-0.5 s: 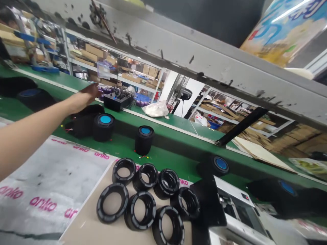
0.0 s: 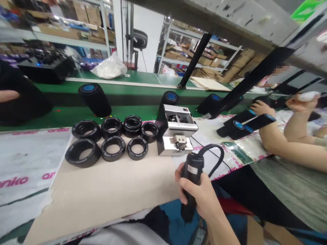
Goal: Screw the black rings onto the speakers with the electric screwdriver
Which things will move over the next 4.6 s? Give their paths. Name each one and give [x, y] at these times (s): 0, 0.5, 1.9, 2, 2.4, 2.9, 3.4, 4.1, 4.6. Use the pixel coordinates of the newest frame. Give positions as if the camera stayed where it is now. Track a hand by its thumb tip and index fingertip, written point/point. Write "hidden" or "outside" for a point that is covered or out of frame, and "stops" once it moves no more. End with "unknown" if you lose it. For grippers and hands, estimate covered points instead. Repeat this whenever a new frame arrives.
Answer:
black electric screwdriver: [191, 185] [151, 142] [162, 174] [157, 177] [152, 181] [126, 184] [130, 174] [125, 174] [287, 150]
black cylindrical speaker with blue end: [61, 141] [79, 193] [97, 177] [98, 175] [111, 172] [115, 173] [121, 172] [117, 176] [106, 176]
black plastic ring: [137, 147] [137, 147] [145, 177] [144, 178] [147, 178] [103, 186] [107, 186] [105, 190] [109, 180]
right hand: [174, 173]/[177, 172] [147, 157]/[147, 143] [160, 184]/[156, 169] [159, 184]/[155, 174] [157, 188]/[150, 175] [121, 199]/[110, 180] [109, 216]/[107, 164] [109, 220]/[106, 169] outside/[269, 131]

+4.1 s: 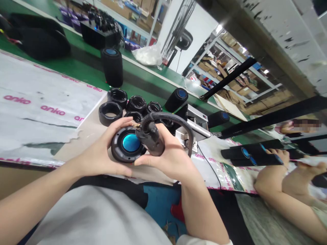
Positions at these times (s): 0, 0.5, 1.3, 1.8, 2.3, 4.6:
black electric screwdriver: [151, 138] [295, 170] [258, 133] [262, 136] [325, 132] [270, 128]
black cylindrical speaker with blue end: [128, 144] [132, 142] [167, 153] stops
black plastic ring: [129, 144] [132, 141] [168, 153] stops
left hand: [135, 170]/[133, 119] [138, 152]/[139, 123] [174, 169]/[169, 137] [175, 169]/[170, 138] [177, 168]/[173, 139] [172, 167]/[172, 135]
right hand: [131, 162]/[137, 128] outside/[285, 153] [274, 127]/[228, 119] [302, 118]/[246, 126] outside/[276, 100] [309, 107]/[263, 117]

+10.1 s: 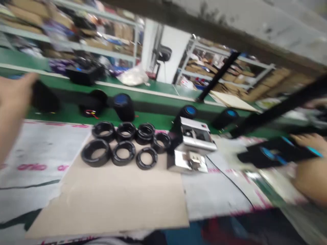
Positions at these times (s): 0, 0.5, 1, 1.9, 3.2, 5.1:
black electric screwdriver: hidden [255, 194] [141, 158] [160, 196] [195, 215] [212, 229]
black cylindrical speaker with blue end: hidden hidden hidden [100, 192] [115, 199] [151, 208]
black plastic ring: [147, 158] [147, 158] [145, 159] [153, 196] [165, 199] [152, 206]

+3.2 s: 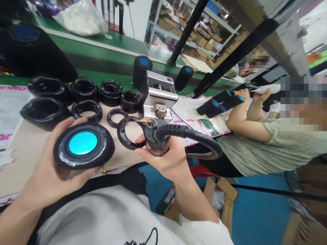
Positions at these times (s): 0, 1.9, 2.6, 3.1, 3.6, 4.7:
black electric screwdriver: [156, 137] [162, 133] [142, 132] [143, 134] [141, 130] [230, 92]
black cylindrical speaker with blue end: [84, 146] [122, 144] [120, 145] [120, 145] [120, 145] [136, 134]
black plastic ring: [132, 133] [123, 143] [119, 143] [119, 144] [119, 144] [136, 133]
left hand: [99, 166]/[75, 117] [129, 165]/[119, 115] [130, 164]/[118, 112] [129, 166]/[120, 115] [133, 164]/[117, 124] [144, 141]/[134, 116]
right hand: [135, 150]/[141, 135] [128, 163]/[137, 121] [123, 163]/[128, 130] [124, 165]/[128, 128] [124, 162]/[130, 125] [263, 70]/[219, 83]

